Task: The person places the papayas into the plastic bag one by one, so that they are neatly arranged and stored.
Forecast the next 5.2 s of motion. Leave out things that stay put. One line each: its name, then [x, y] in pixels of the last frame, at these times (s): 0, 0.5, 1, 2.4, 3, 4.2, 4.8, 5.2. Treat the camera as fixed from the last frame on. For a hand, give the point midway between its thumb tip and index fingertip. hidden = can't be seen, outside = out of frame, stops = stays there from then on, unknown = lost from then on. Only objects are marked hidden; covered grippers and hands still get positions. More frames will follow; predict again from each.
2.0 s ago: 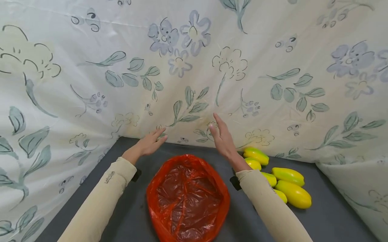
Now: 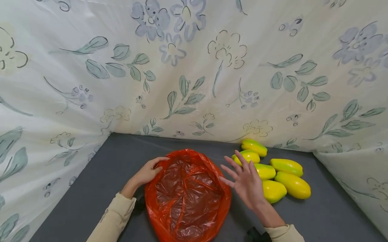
right hand: [244, 156] [249, 153] [256, 152] [314, 151] [323, 159] [324, 174] unknown

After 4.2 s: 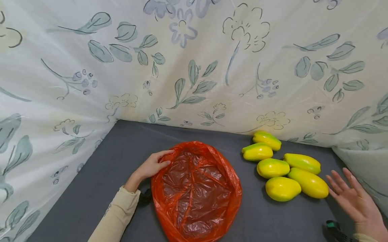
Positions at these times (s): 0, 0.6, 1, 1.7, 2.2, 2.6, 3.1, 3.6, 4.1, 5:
yellow-green papaya: [309, 184] [309, 184] [309, 184] [309, 184] [309, 183] [309, 183] [316, 182] [322, 174] [321, 160] [300, 145]

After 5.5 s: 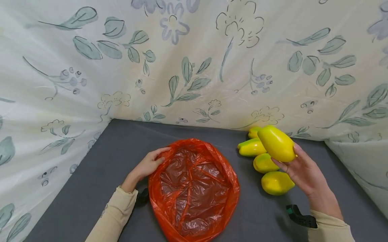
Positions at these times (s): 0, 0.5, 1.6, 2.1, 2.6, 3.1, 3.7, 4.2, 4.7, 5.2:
yellow-green papaya: [277, 143] [262, 143] [229, 151] [214, 156] [205, 156] [194, 159] [188, 158] [179, 164] stops
right hand: [290, 143] [275, 143] [240, 148] [225, 151] [214, 152] [203, 154] [200, 156] [196, 161] [191, 162] [191, 162]

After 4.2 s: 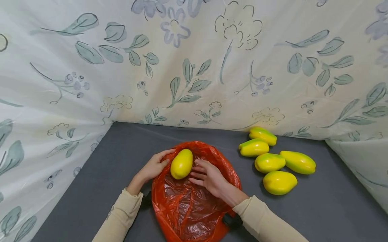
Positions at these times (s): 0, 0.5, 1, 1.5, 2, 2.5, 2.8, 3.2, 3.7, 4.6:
right hand: [197, 161] [192, 162] [192, 161] [201, 160] [214, 161] [225, 161] [238, 161] [254, 158] [270, 159] [296, 171]

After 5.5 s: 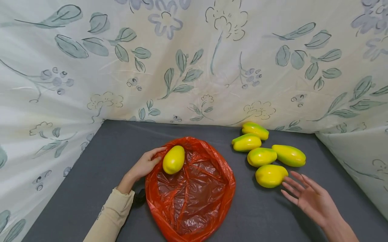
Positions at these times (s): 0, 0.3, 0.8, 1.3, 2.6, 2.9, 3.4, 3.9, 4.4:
yellow-green papaya: [271, 176] [271, 176] [271, 176] [268, 178] [266, 181] [268, 182] [273, 176] [273, 172] [261, 166]
right hand: [300, 174] [298, 177] [290, 173] [283, 169] [283, 169] [286, 169] [291, 170] [290, 166] [279, 161]

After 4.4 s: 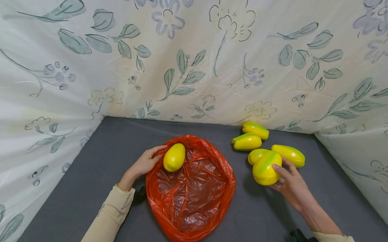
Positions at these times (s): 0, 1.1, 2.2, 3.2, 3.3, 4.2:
yellow-green papaya: [267, 168] [241, 170] [222, 170] [203, 177] [201, 177] [189, 184]
right hand: [279, 160] [250, 160] [229, 159] [208, 165] [206, 166] [192, 172]

